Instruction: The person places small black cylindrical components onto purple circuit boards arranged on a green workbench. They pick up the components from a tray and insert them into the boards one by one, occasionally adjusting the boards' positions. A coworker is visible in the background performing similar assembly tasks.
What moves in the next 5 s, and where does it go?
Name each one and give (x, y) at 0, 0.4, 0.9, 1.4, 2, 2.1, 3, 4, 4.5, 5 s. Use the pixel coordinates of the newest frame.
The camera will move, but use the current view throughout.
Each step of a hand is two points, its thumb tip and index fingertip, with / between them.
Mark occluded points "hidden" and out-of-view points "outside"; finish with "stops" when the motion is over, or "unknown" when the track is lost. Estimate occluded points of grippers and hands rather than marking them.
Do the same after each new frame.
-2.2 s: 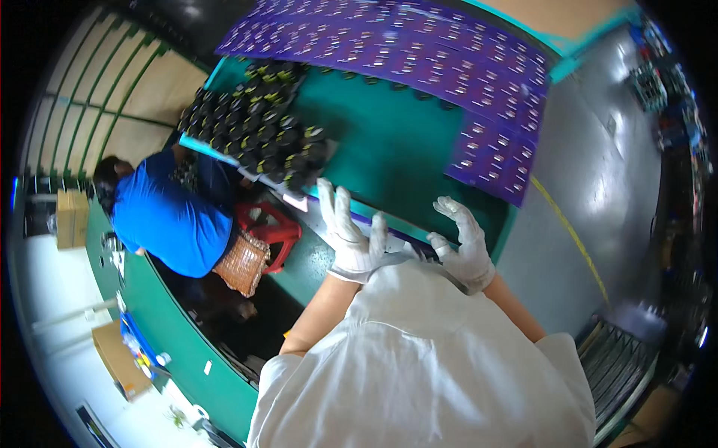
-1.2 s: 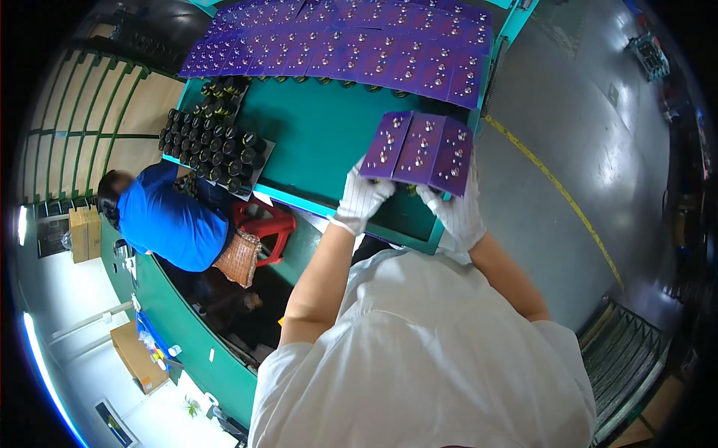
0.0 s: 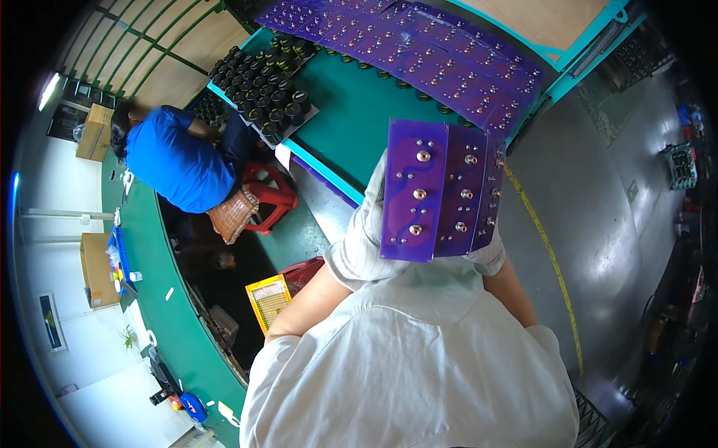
three purple circuit boards with capacitors: (444, 192) (448, 186) (432, 184) (434, 186) (436, 185) (436, 186) (421, 195) (410, 175) (404, 164) (376, 166)
left hand: (401, 191)/(414, 149) (403, 193)/(413, 146) (363, 184)/(395, 165) (365, 189)/(399, 174) (373, 185)/(400, 172) (371, 185)/(401, 172) (363, 196)/(392, 181) (406, 224)/(397, 189) (390, 223)/(386, 190) (369, 205)/(389, 189)
right hand: (473, 197)/(448, 177) (455, 223)/(458, 180) (479, 213)/(453, 180) (434, 243)/(460, 183) (435, 237)/(445, 194) (434, 236)/(447, 188) (463, 224)/(446, 190) (459, 179)/(434, 165) (414, 187)/(418, 155) (362, 184)/(395, 140)

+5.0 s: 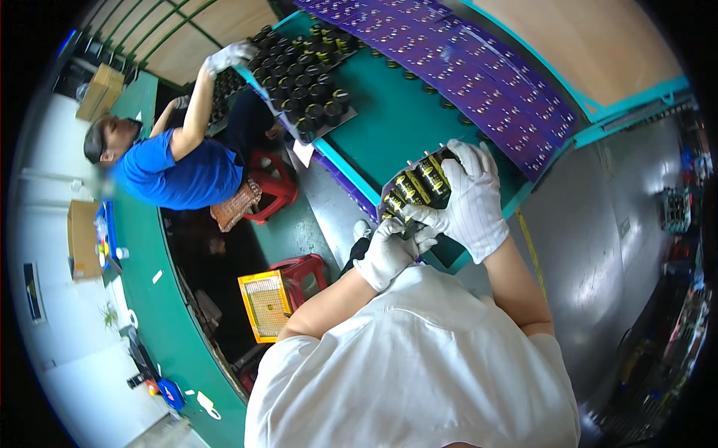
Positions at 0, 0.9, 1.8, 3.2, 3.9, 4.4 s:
three purple circuit boards with capacitors: (420, 190) (367, 150) (384, 144) (403, 153) (375, 147) (354, 142)
left hand: (401, 226)/(421, 211) (356, 204)/(382, 219) (366, 172)/(367, 134) (370, 158)/(385, 138) (335, 161)/(335, 131) (271, 115)/(258, 100)
right hand: (408, 210)/(447, 169) (450, 140)/(452, 131) (382, 195)/(420, 151) (413, 182)/(426, 167) (377, 194)/(415, 156) (385, 87)/(392, 64)

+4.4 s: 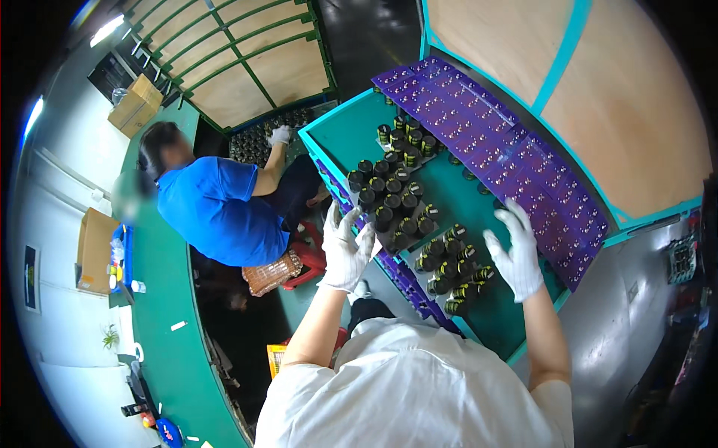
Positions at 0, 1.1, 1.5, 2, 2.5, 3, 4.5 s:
three purple circuit boards with capacitors: (453, 269) (453, 269) (453, 269) (453, 269) (453, 269) (450, 266) (426, 221)
small set of capacitor circuit boards: (406, 141) (366, 114) (346, 136) (331, 131) (323, 117) (323, 117) hidden
row of capacitor circuit boards: (393, 203) (393, 203) (393, 203) (393, 203) (393, 203) (405, 211) (366, 167)
left hand: (368, 230)/(355, 210) (320, 156)/(321, 145) (347, 168)/(349, 131) (324, 153)/(334, 125) (318, 163)/(318, 136) (372, 214)/(374, 172) (357, 179)/(351, 148)
right hand: (488, 234)/(499, 214) (371, 125)/(393, 125) (355, 168)/(361, 160) (329, 163)/(336, 149) (369, 149)/(376, 132) (473, 300)/(501, 301) (442, 256)/(481, 230)

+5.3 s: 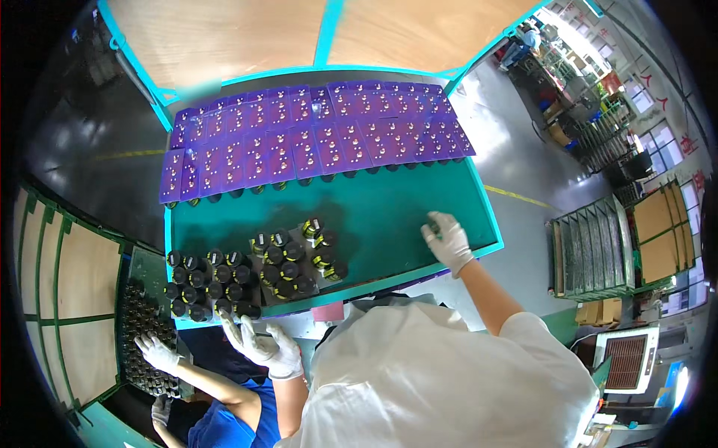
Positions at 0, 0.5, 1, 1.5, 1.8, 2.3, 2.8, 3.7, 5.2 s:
four purple circuit boards with capacitors: (432, 140) (432, 140) (432, 140) (427, 141) (437, 138) (454, 167) (474, 195) (438, 268) (396, 360)
left hand: (267, 324)/(241, 316) (387, 268)/(387, 254) (402, 230)/(397, 220) (396, 163)/(370, 167) (396, 152)/(383, 158) (430, 192)/(418, 186) (456, 221)/(433, 201) (390, 307)/(403, 274) (354, 378)/(342, 357)
right hand: (425, 230)/(431, 215) (444, 182)/(445, 165) (437, 175)/(449, 150) (427, 164)/(434, 139) (439, 155)/(435, 146) (464, 184)/(457, 169) (483, 184)/(463, 174) (467, 240)/(446, 225) (434, 311)/(408, 300)

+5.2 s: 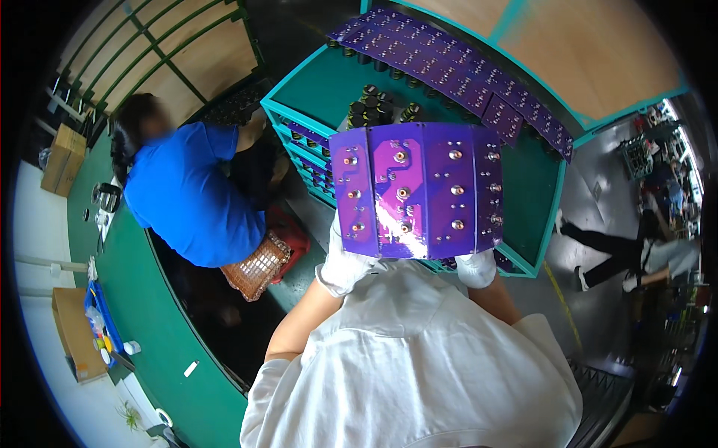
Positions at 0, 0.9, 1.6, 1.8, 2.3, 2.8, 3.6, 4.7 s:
four purple circuit boards with capacitors: (417, 190) (435, 192) (480, 202) (509, 210) (546, 218) (496, 174) (448, 183) (428, 151)
left hand: (360, 210)/(371, 185) (395, 225)/(386, 191) (423, 218)/(425, 190) (456, 226)/(450, 191) (502, 242)/(496, 214) (488, 213)/(498, 195) (478, 204)/(514, 220) (416, 162)/(399, 146)
right hand: (469, 219)/(455, 194) (492, 208)/(458, 193) (480, 234)/(518, 196) (514, 233)/(543, 197) (561, 234)/(579, 203) (489, 177)/(506, 136) (424, 182)/(421, 146) (439, 188)/(457, 162)

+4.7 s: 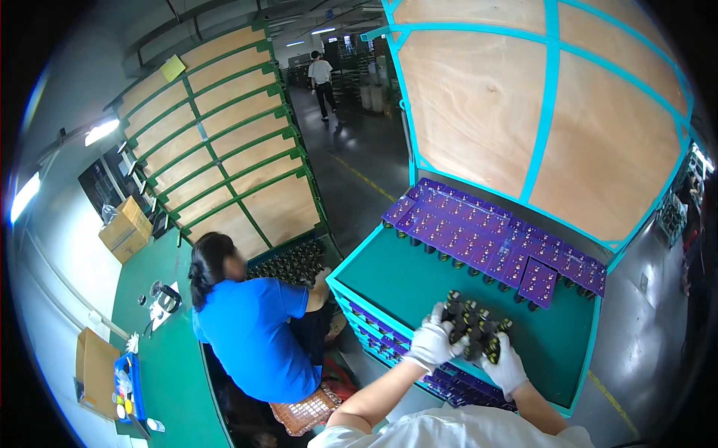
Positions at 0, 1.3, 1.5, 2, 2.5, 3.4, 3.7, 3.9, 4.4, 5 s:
four purple circuit boards with capacitors: (473, 329) (389, 286) stops
five purple circuit boards with capacitors: (505, 263) (505, 263) (505, 263) (512, 272) (537, 340) stops
left hand: (462, 341)/(448, 326) (488, 306)/(477, 292) (497, 292)/(479, 274) (501, 282)/(488, 268) (513, 374)/(513, 362) (497, 365)/(492, 334) stops
right hand: (483, 360)/(499, 334) (526, 328)/(542, 312) (521, 317)/(543, 296) (520, 307)/(540, 287) (546, 374)/(567, 344) stops

